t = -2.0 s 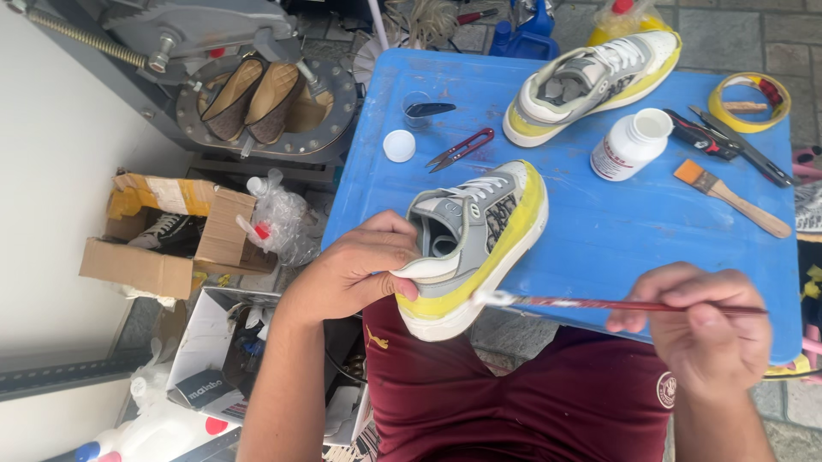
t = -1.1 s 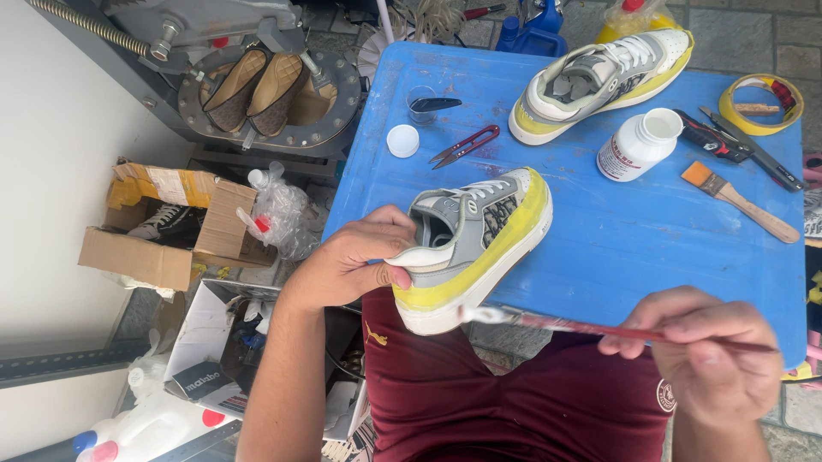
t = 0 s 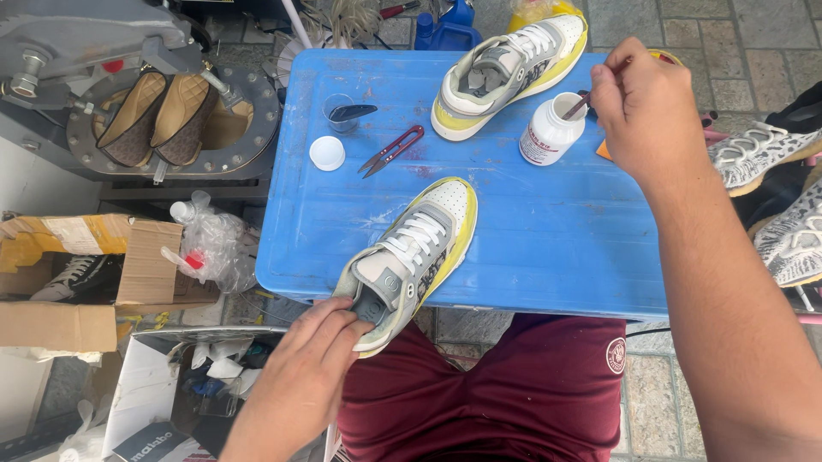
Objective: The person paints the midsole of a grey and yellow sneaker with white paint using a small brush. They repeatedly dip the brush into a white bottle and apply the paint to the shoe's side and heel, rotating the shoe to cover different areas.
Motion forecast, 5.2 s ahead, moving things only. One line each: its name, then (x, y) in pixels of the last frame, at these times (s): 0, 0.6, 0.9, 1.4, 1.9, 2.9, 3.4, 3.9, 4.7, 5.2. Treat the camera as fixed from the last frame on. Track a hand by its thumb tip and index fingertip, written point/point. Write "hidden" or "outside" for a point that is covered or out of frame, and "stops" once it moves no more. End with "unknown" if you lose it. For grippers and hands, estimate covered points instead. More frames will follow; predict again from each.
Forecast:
grey sneaker with yellow tape: (408, 263) (408, 250) (415, 244) (421, 232) stops
thin red-handled paintbrush: (609, 85) (706, 86) (689, 137) (518, 319) (515, 322) (678, 107) (605, 87) (606, 92) (704, 129) (697, 134)
left hand: (343, 357)/(363, 324) (392, 334)/(378, 312) (374, 299)/(360, 280) (382, 270)/(373, 261) (382, 268)/(372, 260) (364, 288)/(357, 269) (365, 285)/(358, 268) (366, 287)/(359, 268) (361, 266)/(355, 257) (362, 269)/(361, 256)
right hand: (600, 69)/(610, 85) (775, 74)/(751, 91) (795, 167)/(754, 175) (581, 324)/(559, 313) (559, 335)/(548, 316) (715, 105)/(716, 118) (602, 71)/(617, 84) (600, 77)/(610, 100) (802, 141)/(753, 159) (794, 148)/(744, 157)

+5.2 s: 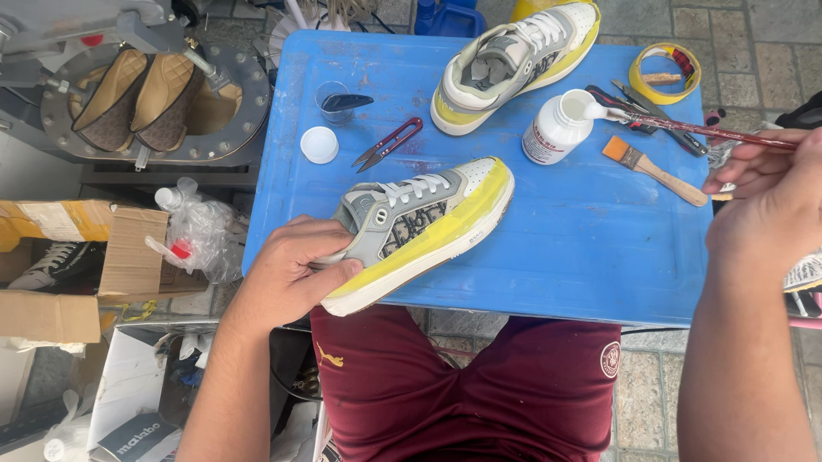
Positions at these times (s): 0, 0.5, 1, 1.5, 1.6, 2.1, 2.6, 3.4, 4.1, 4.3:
grey sneaker with yellow tape: (417, 231) (414, 218) (416, 220) (419, 220) (421, 221) (421, 222) (421, 217) stops
thin red-handled paintbrush: (713, 132) (676, 159) (511, 266) (512, 282) (523, 269) (542, 266) (542, 269) (510, 280) (547, 266) (550, 263)
left hand: (357, 268)/(356, 254) (356, 243)/(363, 232) (368, 240)/(370, 235) (371, 244)/(373, 235) (372, 247)/(372, 238) (374, 249)/(376, 239) (369, 242)/(373, 233) (362, 239)/(370, 228) (362, 243)/(366, 230) (362, 246)/(365, 235)
right hand: (815, 151)/(760, 158) (776, 188)/(739, 199) (581, 253)/(562, 262) (573, 288)/(559, 275) (583, 273)/(569, 266) (603, 268)/(585, 263) (604, 272)/(586, 267) (565, 283)/(553, 273) (609, 271)/(595, 264) (605, 270)/(590, 262)

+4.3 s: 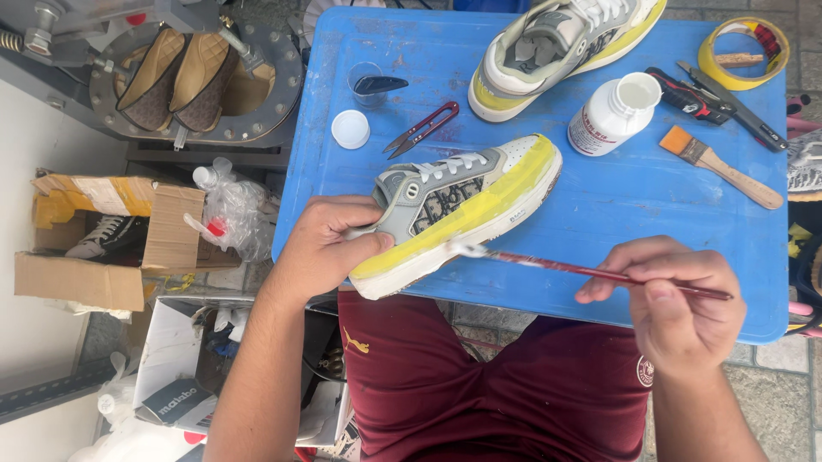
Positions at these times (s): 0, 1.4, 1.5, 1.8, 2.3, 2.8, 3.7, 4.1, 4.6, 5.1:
grey sneaker with yellow tape: (455, 209) (463, 204) (465, 204) (464, 204) (468, 203) (468, 199) (451, 213) (452, 210) (454, 212) (431, 226)
thin red-handled paintbrush: (591, 272) (625, 300) (598, 308) (648, 291) (580, 310) (579, 297) (667, 270) (641, 256) (675, 255) (746, 251)
left hand: (387, 241)/(390, 229) (391, 238)/(396, 221) (392, 236)/(397, 218) (389, 237)/(391, 222) (388, 234)/(394, 217) (390, 230)/(396, 214) (361, 248)/(371, 226) (360, 243)/(371, 220) (358, 245)/(371, 224) (368, 300)/(368, 282)
right hand: (655, 285)/(638, 275) (695, 324)/(685, 306) (669, 330)/(662, 312) (721, 322)/(706, 303) (655, 334)/(643, 316) (647, 319)/(637, 308) (754, 286)/(727, 287) (734, 279)/(709, 279) (768, 278)/(737, 280) outside/(798, 295)

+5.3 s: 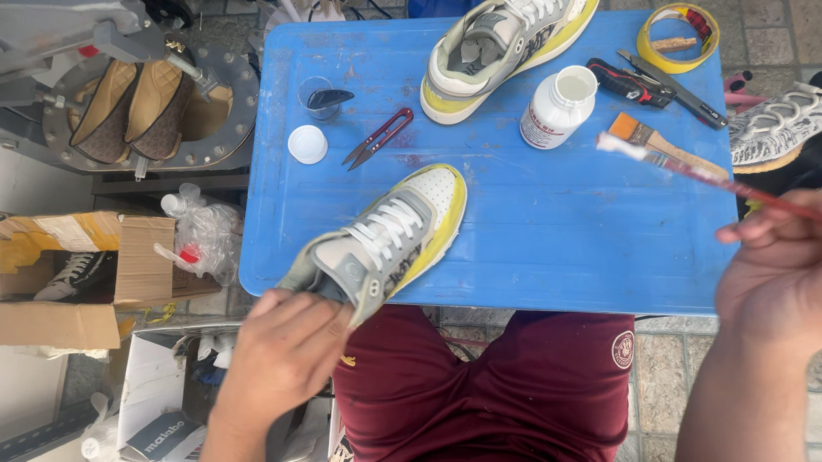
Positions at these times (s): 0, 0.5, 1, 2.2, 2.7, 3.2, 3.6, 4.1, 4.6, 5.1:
grey sneaker with yellow tape: (381, 246) (393, 254) (398, 246) (403, 224) (404, 230) (398, 233) (397, 253) (409, 273) (416, 271) (419, 271)
thin red-handled paintbrush: (726, 184) (677, 68) (609, 59) (632, 226) (634, 231) (650, 195) (725, 113) (621, 59) (634, 60) (709, 52)
left hand: (347, 332)/(350, 312) (378, 350)/(372, 322) (412, 297)/(359, 293) (360, 247)/(343, 215) (354, 253)/(342, 222) (344, 265)/(329, 231) (348, 291)/(327, 256) (369, 290)/(372, 255) (424, 273)/(378, 233) (434, 247)/(402, 233)
right hand: (821, 232)/(769, 234) (709, 64)/(704, 72) (599, 42)/(613, 56) (734, 214)/(702, 230) (727, 221)/(699, 230) (745, 188)/(716, 209) outside/(783, 149) (621, 38)/(641, 58) (643, 31)/(646, 59) (809, 35)/(762, 63)

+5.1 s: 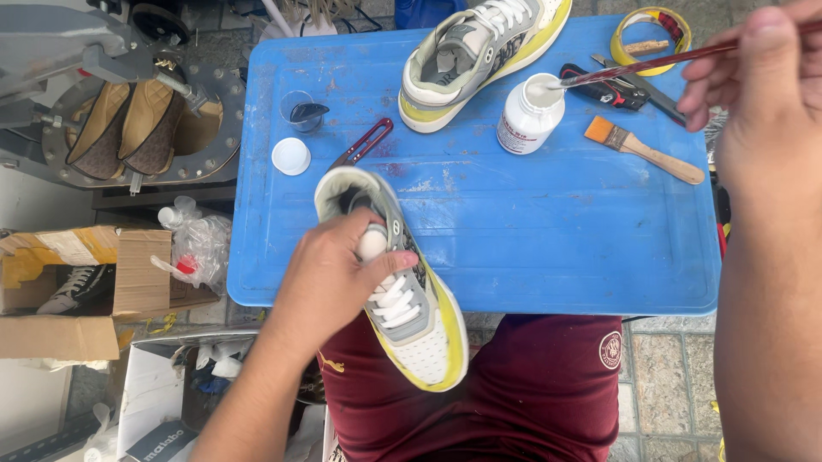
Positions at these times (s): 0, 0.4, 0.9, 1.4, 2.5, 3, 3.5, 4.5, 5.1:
grey sneaker with yellow tape: (398, 282) (410, 259) (414, 252) (409, 243) (410, 256) (405, 261) (393, 267) (379, 245) (387, 244)
thin red-handled paintbrush: (681, 58) (685, 109) (614, 285) (591, 325) (578, 297) (575, 276) (663, 173) (613, 55) (610, 233)
left hand: (413, 258)/(381, 244) (396, 208)/(391, 203) (398, 190)/(393, 186) (396, 182)/(390, 180) (391, 196)/(388, 189) (388, 203)/(385, 193) (371, 230)/(369, 214) (346, 238)/(350, 222) (359, 232)/(359, 218)
right hand: (776, 39)/(733, 68) (799, 136)/(751, 145) (717, 261)/(685, 269) (676, 306)/(650, 309) (667, 275)/(645, 279) (655, 260)/(637, 264) (816, 184)/(761, 197) (634, 42)/(639, 45) (753, 234)/(706, 243)

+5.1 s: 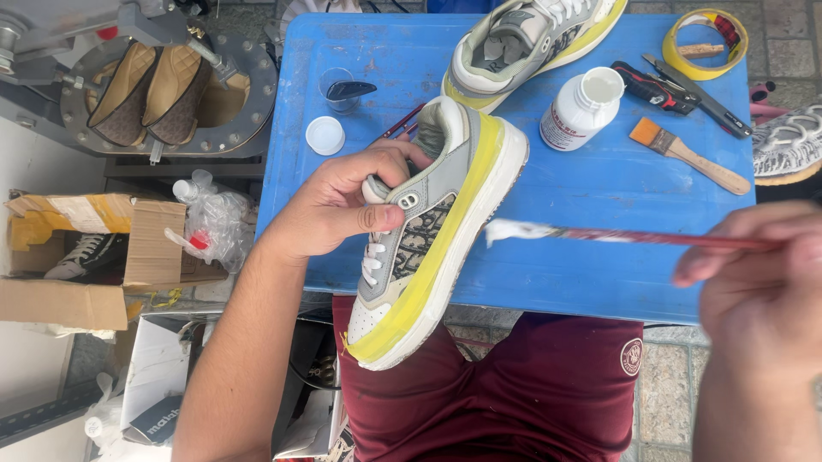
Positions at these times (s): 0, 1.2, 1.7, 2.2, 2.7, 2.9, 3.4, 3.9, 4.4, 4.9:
grey sneaker with yellow tape: (430, 234) (441, 236) (441, 227) (441, 222) (439, 220) (441, 216) stops
thin red-handled paintbrush: (655, 239) (665, 218) (617, 281) (622, 266) (602, 263) (608, 255) (611, 277) (675, 218) (691, 66) (707, 67)
left hand: (403, 219)/(402, 204) (414, 222)/(410, 207) (420, 208)/(415, 196) (421, 198)/(419, 187) (416, 187)/(414, 179) (418, 184)/(413, 178) (419, 174)/(413, 167) (414, 174)/(409, 168) (413, 181)/(409, 174) (410, 183)/(403, 174)
right hand: (815, 249)/(759, 256) (783, 222)/(752, 231) (708, 271)/(690, 268) (709, 272)/(692, 260) (687, 275)/(666, 269) (692, 272)/(672, 264) (697, 290)/(677, 283) (821, 251)/(783, 243) (726, 71)/(720, 70) (765, 45)/(738, 67)

